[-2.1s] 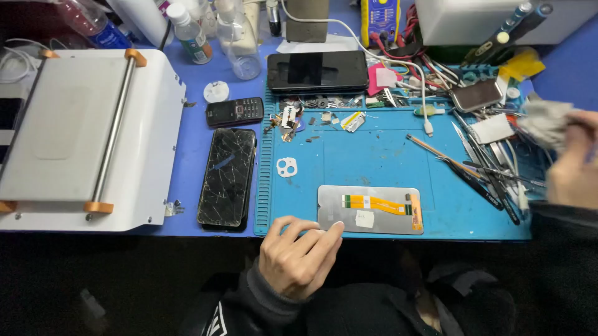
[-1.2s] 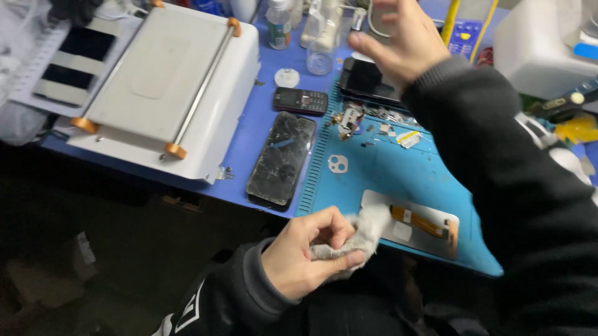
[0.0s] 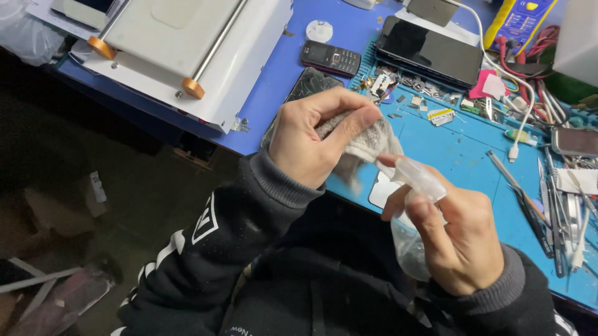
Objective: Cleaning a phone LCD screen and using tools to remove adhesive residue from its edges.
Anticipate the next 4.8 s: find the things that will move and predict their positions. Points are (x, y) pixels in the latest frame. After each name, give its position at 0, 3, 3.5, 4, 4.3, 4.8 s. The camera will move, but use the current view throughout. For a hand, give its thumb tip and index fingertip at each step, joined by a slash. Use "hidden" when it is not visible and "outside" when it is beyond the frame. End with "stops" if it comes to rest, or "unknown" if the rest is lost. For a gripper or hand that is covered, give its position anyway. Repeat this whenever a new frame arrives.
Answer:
grey-white cleaning cloth: (366, 142) hidden hidden (504, 193) (488, 201) (476, 209)
phone LCD screen with orange flex cable: (385, 192) (385, 192) (446, 187) (466, 141) (455, 140) (440, 129)
left hand: (374, 117)/(375, 112) (394, 201)/(395, 152) (398, 218)/(387, 163) (425, 166)/(422, 149) (439, 163)/(413, 138) (417, 144)/(406, 125)

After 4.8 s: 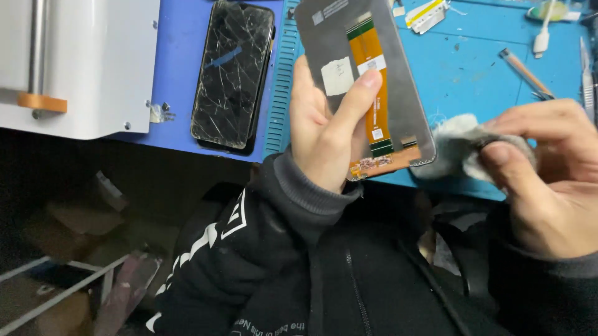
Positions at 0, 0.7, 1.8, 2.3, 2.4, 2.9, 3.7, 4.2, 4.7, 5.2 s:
grey-white cleaning cloth: (472, 151) (443, 196) (432, 206) (471, 164) (464, 162) (434, 197) (485, 135) (440, 164) (420, 203) (417, 198)
phone LCD screen with orange flex cable: (364, 82) (371, 94) (375, 90) (423, 135) (416, 128) (391, 96) (424, 135) (390, 110) (364, 88) (351, 68)
left hand: (369, 84)/(351, 54) (390, 106)/(358, 66) (393, 105)/(362, 64) (436, 158)/(407, 108) (433, 152)/(403, 105) (415, 122)/(387, 78) (426, 163)/(404, 106) (409, 132)/(381, 87) (391, 107)/(360, 71) (377, 84)/(344, 50)
right hand: (489, 140)/(500, 130) (445, 165)/(441, 156) (428, 171)/(430, 172) (475, 111)/(478, 121) (468, 113)/(469, 128) (457, 131)/(459, 144) (500, 61)/(497, 76) (453, 100)/(458, 113) (430, 132)/(437, 141) (414, 161)/(423, 164)

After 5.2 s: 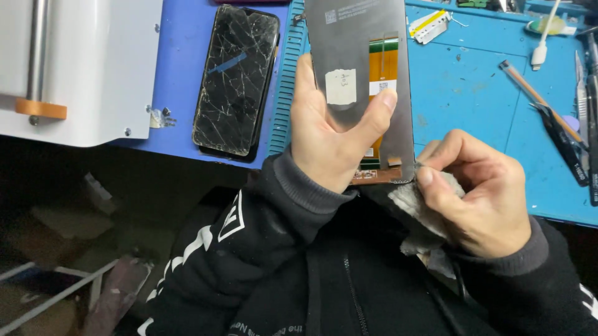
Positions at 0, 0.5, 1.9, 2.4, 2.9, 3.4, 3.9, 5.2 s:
grey-white cleaning cloth: (422, 210) (484, 117) (456, 188) (456, 184) (453, 184) (428, 186) (416, 183) (406, 183)
phone LCD screen with orange flex cable: (363, 82) (425, 170) (407, 265) (413, 265) (418, 266) (408, 263) (404, 259) (403, 258)
left hand: (387, 98)/(355, 65) (435, 200)/(412, 139) (440, 233)/(435, 241) (446, 236)/(445, 238) (448, 238)/(444, 240) (438, 231)/(436, 235) (433, 227)/(437, 230) (431, 224)/(430, 232)
right hand: (420, 173)/(428, 177) (511, 97)/(514, 111) (463, 208)/(457, 201) (444, 202)/(443, 196) (445, 205)/(444, 199) (440, 201)/(443, 196) (433, 201)/(432, 193) (442, 204)/(442, 195)

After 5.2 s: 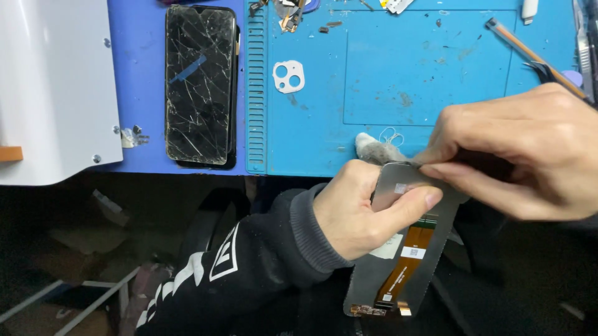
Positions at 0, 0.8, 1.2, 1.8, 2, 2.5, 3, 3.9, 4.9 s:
grey-white cleaning cloth: (402, 154) (482, 163) (435, 145) (410, 146) (405, 144) (395, 149) (391, 151) (398, 156) (414, 157)
phone LCD screen with orange flex cable: (404, 239) (405, 239) (409, 241) (411, 244) (411, 243) (413, 249) (420, 249) (422, 248) (424, 245)
left hand: (432, 198)/(433, 206) (432, 196)/(432, 209) (437, 198)/(436, 212) (443, 204)/(442, 215) (442, 204)/(437, 214) (443, 214)/(436, 222) (447, 215)/(441, 219) (449, 214)/(433, 236) (455, 216)/(441, 234)
right hand: (444, 173)/(443, 162) (506, 180)/(502, 176) (487, 161)/(469, 159) (451, 166)/(441, 162) (447, 169)/(444, 159) (436, 167)/(431, 163) (433, 166)/(429, 163) (443, 162)/(440, 161) (463, 162)/(459, 171)

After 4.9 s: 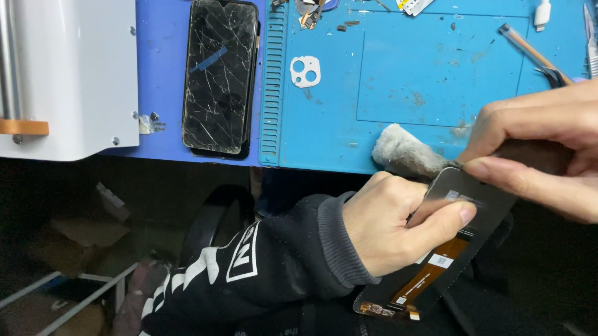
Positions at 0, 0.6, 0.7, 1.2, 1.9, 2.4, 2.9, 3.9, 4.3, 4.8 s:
grey-white cleaning cloth: (425, 159) (433, 164) (433, 163) (462, 145) (432, 157) (432, 158) (422, 160) (426, 161) (430, 164) (420, 168)
phone LCD screen with orange flex cable: (435, 245) (441, 249) (440, 249) (437, 245) (441, 248) (437, 248) (434, 249) (438, 251) (440, 256) (434, 256)
left hand: (467, 215)/(451, 234) (475, 222)/(463, 236) (475, 219)/(461, 236) (470, 215)/(456, 231) (472, 218)/(459, 237) (470, 219)/(451, 238) (464, 219)/(457, 232) (467, 222)/(453, 239) (469, 229)/(471, 236) (467, 229)/(465, 238)
right hand: (474, 165)/(471, 174) (476, 168)/(477, 174) (478, 168)/(484, 174) (519, 170)/(513, 168) (475, 165)/(473, 169) (475, 164)/(475, 171) (468, 166)/(467, 170) (467, 166)/(471, 169) (468, 169)/(472, 173) (466, 174)/(469, 176)

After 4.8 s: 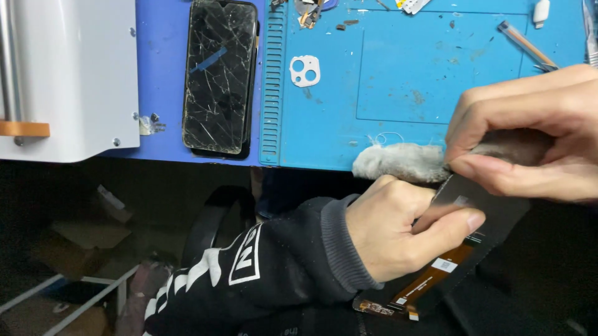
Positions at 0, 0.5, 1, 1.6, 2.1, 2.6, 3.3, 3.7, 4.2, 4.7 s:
grey-white cleaning cloth: (425, 161) (427, 163) (434, 159) (446, 159) (450, 160) (453, 163) (448, 163) (456, 167) (456, 165) (462, 162)
phone LCD screen with orange flex cable: (439, 249) (438, 247) (431, 242) (433, 240) (431, 241) (426, 242) (434, 243) (428, 243) (428, 240) (424, 239)
left hand: (474, 222)/(471, 231) (470, 219)/(457, 236) (463, 213)/(446, 233) (456, 206)/(438, 229) (452, 208)/(439, 229) (449, 210)/(435, 231) (455, 213)/(444, 229) (451, 212)/(438, 231) (443, 208)/(428, 234) (437, 202)/(442, 219)
right hand: (473, 167)/(475, 170) (471, 162)/(477, 167) (468, 162)/(476, 167) (483, 170)/(489, 173) (489, 174)/(493, 179) (497, 178)/(500, 184) (492, 177)/(496, 184) (496, 178)/(499, 185) (497, 180)/(499, 189) (488, 173)/(489, 186)

